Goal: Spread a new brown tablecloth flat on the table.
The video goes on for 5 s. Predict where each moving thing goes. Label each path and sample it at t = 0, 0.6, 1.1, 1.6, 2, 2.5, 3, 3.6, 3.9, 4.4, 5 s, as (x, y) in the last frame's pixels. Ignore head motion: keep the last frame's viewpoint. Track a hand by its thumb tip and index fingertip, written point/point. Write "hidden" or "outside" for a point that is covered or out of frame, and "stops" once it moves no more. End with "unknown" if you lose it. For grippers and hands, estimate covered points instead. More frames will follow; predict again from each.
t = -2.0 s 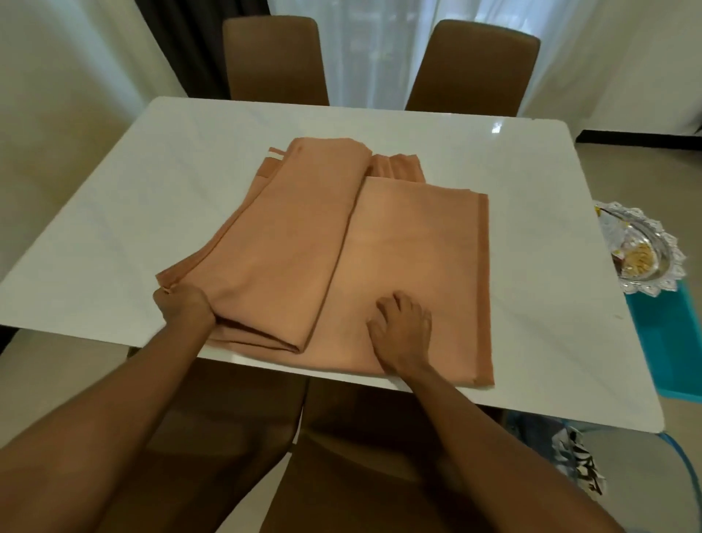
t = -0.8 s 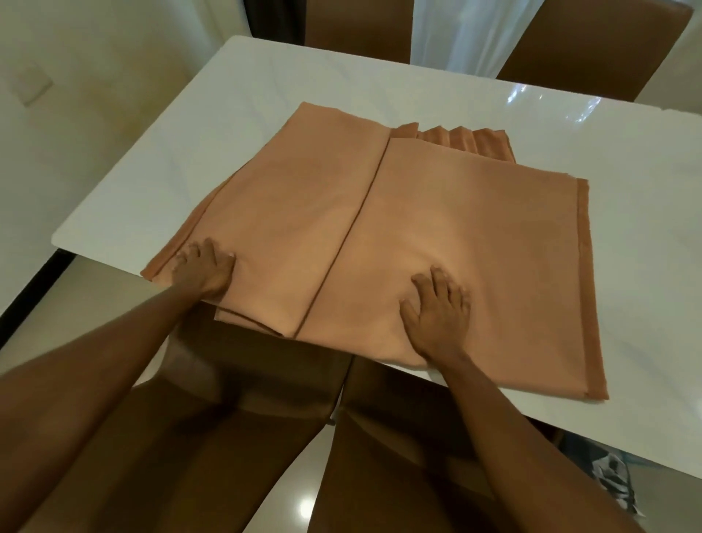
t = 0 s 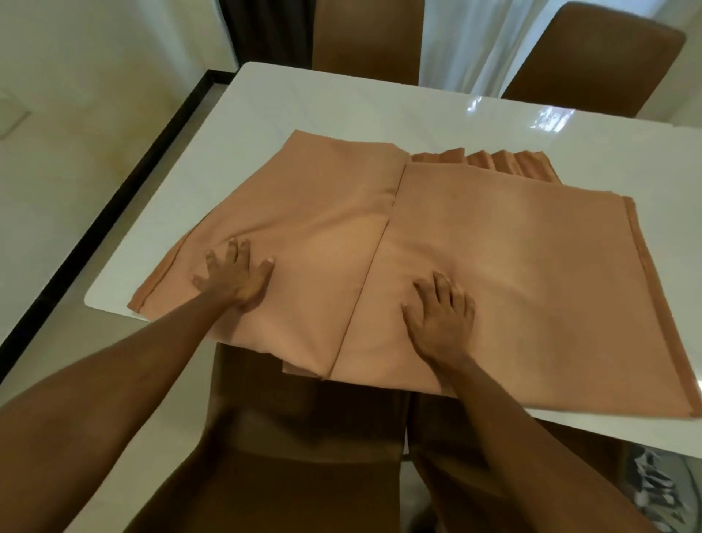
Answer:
brown tablecloth: (411, 269) (366, 253) (339, 245) (349, 255) (385, 257) (404, 245) (409, 243) (431, 242) (432, 257) (463, 278) (495, 282)
left hand: (273, 260)/(245, 241) (293, 228)/(282, 210) (248, 212)/(226, 194) (251, 289)/(224, 267) (405, 313)/(410, 279) (481, 278)/(461, 246) (494, 244)/(465, 222) (497, 218)/(476, 202) (437, 268)/(431, 246) (461, 331)/(441, 295) (471, 313)/(458, 285)
right hand: (409, 304)/(420, 284) (351, 250)/(369, 236) (365, 224)/(386, 207) (354, 273)/(360, 249) (481, 286)/(502, 275) (511, 196)/(509, 192) (487, 207)/(502, 187) (519, 267)/(515, 257) (492, 293)/(504, 278) (534, 315)/(538, 295) (548, 330)/(556, 313)

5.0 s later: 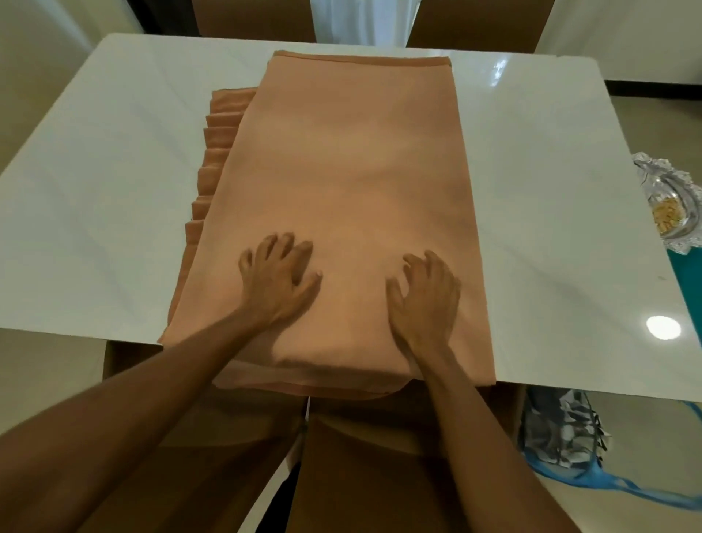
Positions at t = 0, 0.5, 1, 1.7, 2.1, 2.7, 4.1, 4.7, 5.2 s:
brown tablecloth: (340, 236) (325, 208) (303, 201) (286, 204) (282, 214) (271, 238) (324, 222) (365, 220) (410, 219)
left hand: (317, 271)/(309, 245) (306, 187)/(294, 159) (285, 150)/(281, 127) (175, 216)/(161, 206) (147, 300)/(135, 289) (221, 346)/(225, 328) (327, 279)/(310, 245) (343, 264)/(321, 234) (396, 233)/(365, 217)
right hand: (394, 279)/(408, 261) (335, 190)/(360, 170) (311, 146)/(344, 128) (264, 238)/(280, 214) (223, 284)/(237, 255) (189, 293)/(203, 299) (392, 284)/(418, 256) (498, 282)/(523, 267) (533, 272)/(538, 247)

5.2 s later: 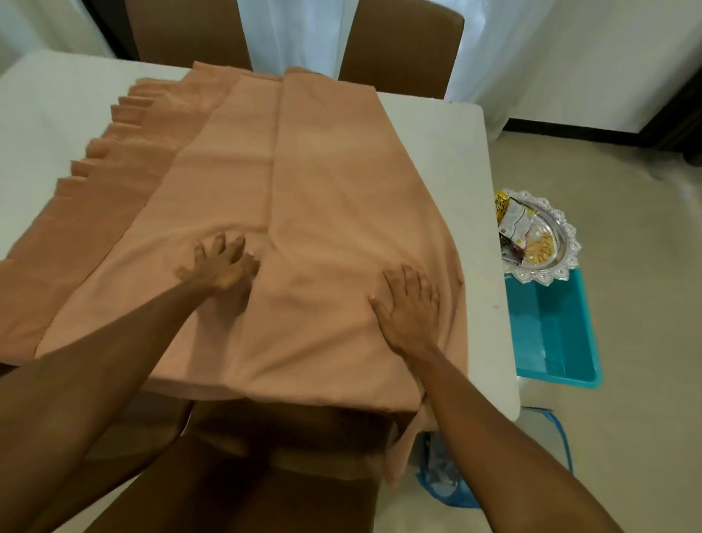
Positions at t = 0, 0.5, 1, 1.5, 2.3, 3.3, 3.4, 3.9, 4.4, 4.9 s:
brown tablecloth: (269, 242) (278, 245) (296, 243) (336, 228) (352, 203) (315, 226) (314, 226) (288, 261) (283, 267) (271, 249)
left hand: (256, 254)/(239, 238) (268, 258)/(248, 249) (329, 203)/(320, 189) (348, 166)/(331, 171) (377, 133)/(356, 122) (374, 226)/(362, 203) (370, 244)/(359, 218) (311, 352)/(302, 314) (218, 370)/(209, 338) (130, 301)/(125, 273)
right hand: (375, 296)/(390, 273) (418, 317)/(440, 301) (382, 206)/(383, 193) (428, 205)/(438, 192) (434, 135)/(444, 125) (394, 232)/(401, 213) (410, 232)/(420, 215) (392, 347)/(404, 321) (304, 383)/(319, 350) (153, 317)/(175, 282)

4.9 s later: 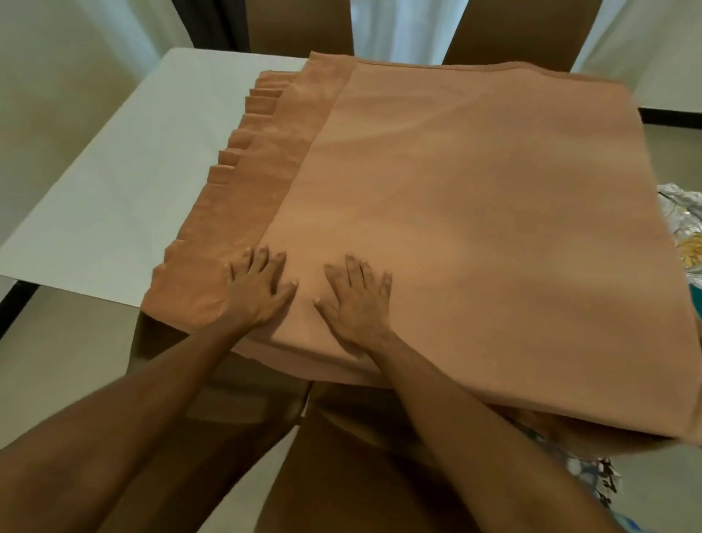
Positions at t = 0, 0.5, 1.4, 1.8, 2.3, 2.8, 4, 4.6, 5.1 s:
brown tablecloth: (428, 236) (301, 206) (216, 211) (143, 201) (132, 181) (202, 172) (213, 132) (205, 112) (208, 119)
left hand: (293, 279)/(281, 253) (193, 246)/(197, 223) (63, 248)/(64, 222) (35, 238)/(44, 210) (40, 198)/(56, 182) (134, 130)/(143, 113) (194, 71)/(203, 57) (164, 54)/(163, 47) (165, 89)/(176, 108)
right hand: (318, 296)/(331, 265) (202, 243)/(235, 223) (85, 236)/(108, 228) (50, 195)/(102, 183) (56, 160)/(88, 158) (126, 132)/(156, 126) (206, 74)/(238, 74) (167, 59)/(194, 56) (147, 72)/(169, 68)

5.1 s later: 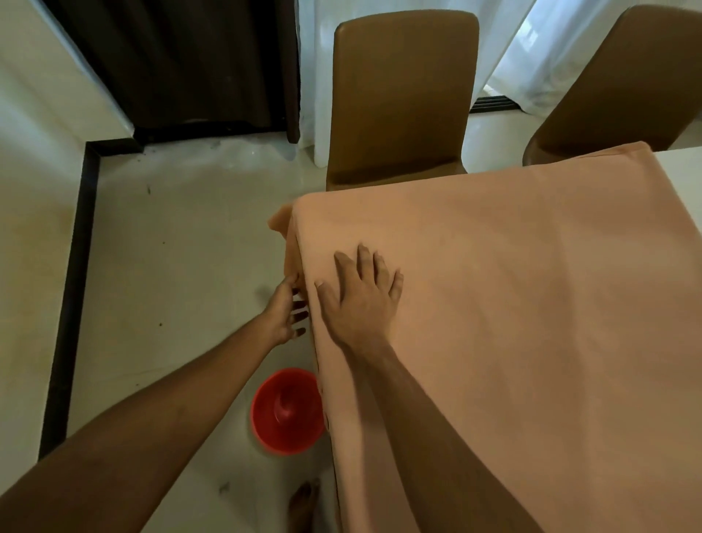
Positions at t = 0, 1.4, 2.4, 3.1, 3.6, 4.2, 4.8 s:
brown tablecloth: (516, 341) (617, 504) (622, 498) (613, 506) outside outside outside
left hand: (302, 272)/(314, 290) (382, 235)/(391, 217) (365, 493)/(353, 506) (382, 530)/(359, 508) outside outside outside
right hand: (324, 279)/(342, 251) (336, 441)/(403, 356) outside/(427, 479) outside/(422, 484) outside/(413, 491) outside outside

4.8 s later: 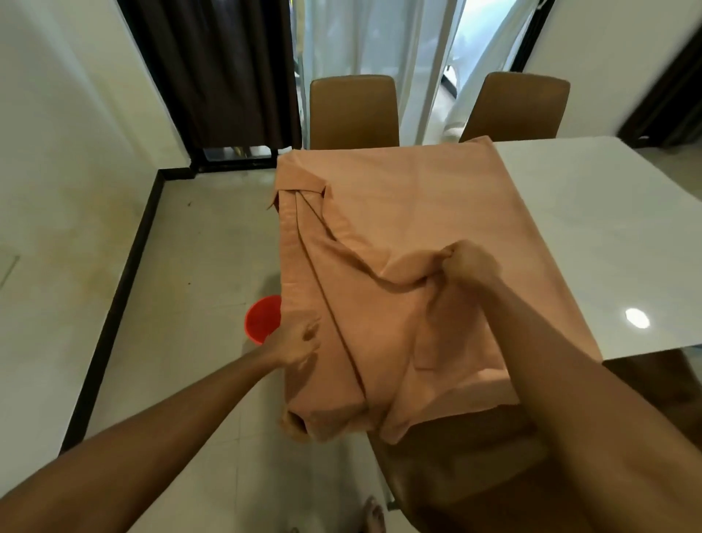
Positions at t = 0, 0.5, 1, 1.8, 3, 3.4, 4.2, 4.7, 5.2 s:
brown tablecloth: (422, 275) (434, 277) (437, 270) (383, 228) (382, 208) (386, 209) (395, 213) (389, 216) (398, 230)
left hand: (318, 342)/(318, 314) (330, 335)/(320, 308) (331, 305)/(314, 300) (298, 196)/(300, 184) (328, 163)/(326, 151) (336, 161)/(325, 147) (376, 163)/(367, 151) stops
right hand: (445, 265)/(441, 266) (358, 329)/(361, 301) (442, 258)/(443, 247) (309, 179)/(308, 179) (339, 160)/(340, 149) (384, 150)/(385, 139) (378, 159)/(379, 155) (405, 159)/(412, 151) (449, 195)/(456, 192)

